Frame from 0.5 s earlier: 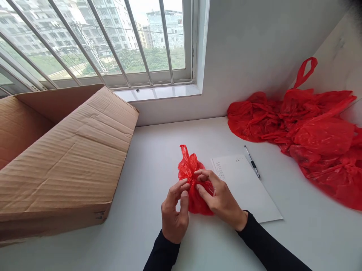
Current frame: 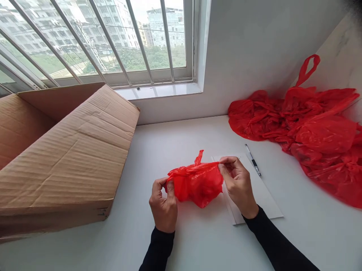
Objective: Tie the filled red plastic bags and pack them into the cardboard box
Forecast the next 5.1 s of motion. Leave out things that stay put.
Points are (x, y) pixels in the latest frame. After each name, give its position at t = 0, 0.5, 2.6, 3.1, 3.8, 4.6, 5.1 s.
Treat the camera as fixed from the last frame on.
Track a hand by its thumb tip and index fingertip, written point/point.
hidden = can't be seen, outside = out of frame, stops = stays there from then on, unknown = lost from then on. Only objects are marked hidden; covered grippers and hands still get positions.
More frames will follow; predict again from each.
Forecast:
filled red plastic bag: (196, 184) (194, 185) (190, 196) (193, 195) (190, 194) (187, 191) (183, 194)
left hand: (172, 183)/(175, 184) (166, 184)/(173, 183) (173, 181)/(168, 191) (182, 188)/(174, 190) (173, 184)/(173, 193) (165, 183)/(166, 191) (159, 183)/(160, 191)
right hand: (220, 167)/(219, 165) (221, 164)/(217, 164) (196, 188)/(195, 185) (206, 177)/(206, 184) (197, 194)/(197, 189) (192, 192)/(183, 186) (188, 202)/(175, 198)

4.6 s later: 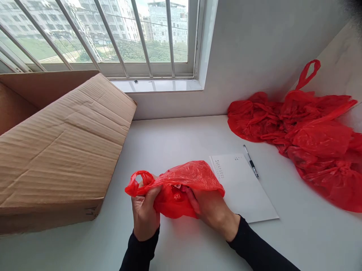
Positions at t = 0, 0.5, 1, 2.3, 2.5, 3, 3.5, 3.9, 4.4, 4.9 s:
filled red plastic bag: (184, 191) (180, 194) (180, 195) (192, 182) (191, 184) (199, 184) (191, 186) (192, 193) (194, 191) (183, 188)
left hand: (162, 182)/(161, 191) (154, 182)/(155, 191) (157, 181)/(156, 184) (154, 125)/(160, 144) (155, 127)/(162, 140) (221, 187)/(216, 185) (188, 140)/(194, 163) (191, 139)/(202, 143) (190, 166)/(202, 159) (176, 151)/(177, 150)
right hand: (189, 192)/(180, 186) (184, 203)/(170, 198) (184, 198)/(172, 187) (199, 186)/(189, 154) (209, 227)/(194, 193) (198, 160)/(201, 153) (204, 139)/(198, 142) (200, 152)/(194, 144) (203, 135)/(183, 143) (189, 151)/(180, 139)

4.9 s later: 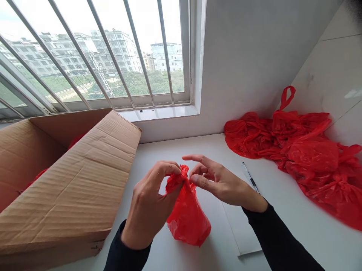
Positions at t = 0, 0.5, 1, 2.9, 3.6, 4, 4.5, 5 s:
filled red plastic bag: (188, 214) (191, 213) (188, 197) hidden (141, 168) stops
filled red plastic bag: (314, 154) (314, 154) (314, 154) (314, 154) (278, 136) (198, 152) (191, 172) (186, 181)
left hand: (180, 179)/(181, 179) (186, 188)/(184, 203) (166, 187)/(174, 189) unknown
right hand: (191, 179)/(183, 166) (196, 170)/(199, 178) (210, 158)/(214, 163) (255, 134)/(260, 131) (299, 133)/(293, 127) (236, 140)/(221, 135) (212, 153)/(198, 153) (192, 171)/(187, 160)

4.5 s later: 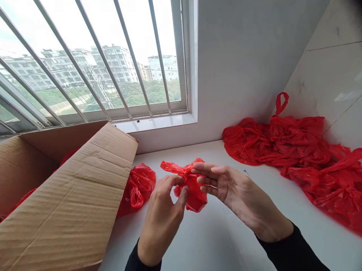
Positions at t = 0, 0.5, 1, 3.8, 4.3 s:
filled red plastic bag: (137, 188) (137, 188) (140, 183) hidden outside
filled red plastic bag: (192, 188) (187, 198) (194, 207) (204, 185) (203, 195)
left hand: (187, 185)/(187, 183) (188, 186)/(189, 187) (146, 185)/(136, 177) unknown
right hand: (213, 167)/(198, 167) (193, 186)/(188, 174) (201, 196)/(196, 198) (188, 194)/(187, 195) (158, 258)/(154, 231)

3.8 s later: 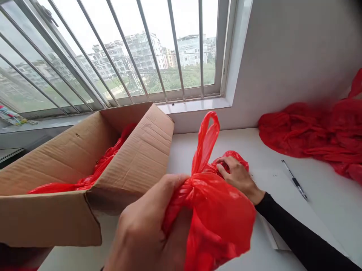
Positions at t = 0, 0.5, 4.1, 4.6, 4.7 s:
filled red plastic bag: hidden (193, 226) hidden (111, 136) (111, 136)
filled red plastic bag: (231, 163) (226, 170) stops
right hand: (220, 164)/(217, 165) (195, 201)/(190, 185) unknown

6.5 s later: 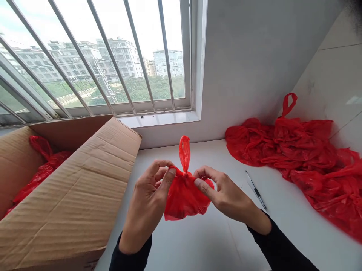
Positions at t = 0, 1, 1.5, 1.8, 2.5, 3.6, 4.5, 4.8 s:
filled red plastic bag: (186, 196) (183, 171) (189, 172) (193, 171) (197, 174) (198, 183) (189, 171) (187, 168)
left hand: (177, 170)/(176, 171) (171, 161)/(169, 154) (185, 165)/(181, 156) (191, 166)/(184, 153) (200, 173)/(195, 164) (201, 182)/(201, 186) (191, 173)/(190, 159) (187, 167)/(187, 163)
right hand: (196, 180)/(193, 184) (210, 165)/(204, 156) (210, 167)/(204, 158) (213, 164)/(206, 155) (210, 165)/(205, 159) unknown

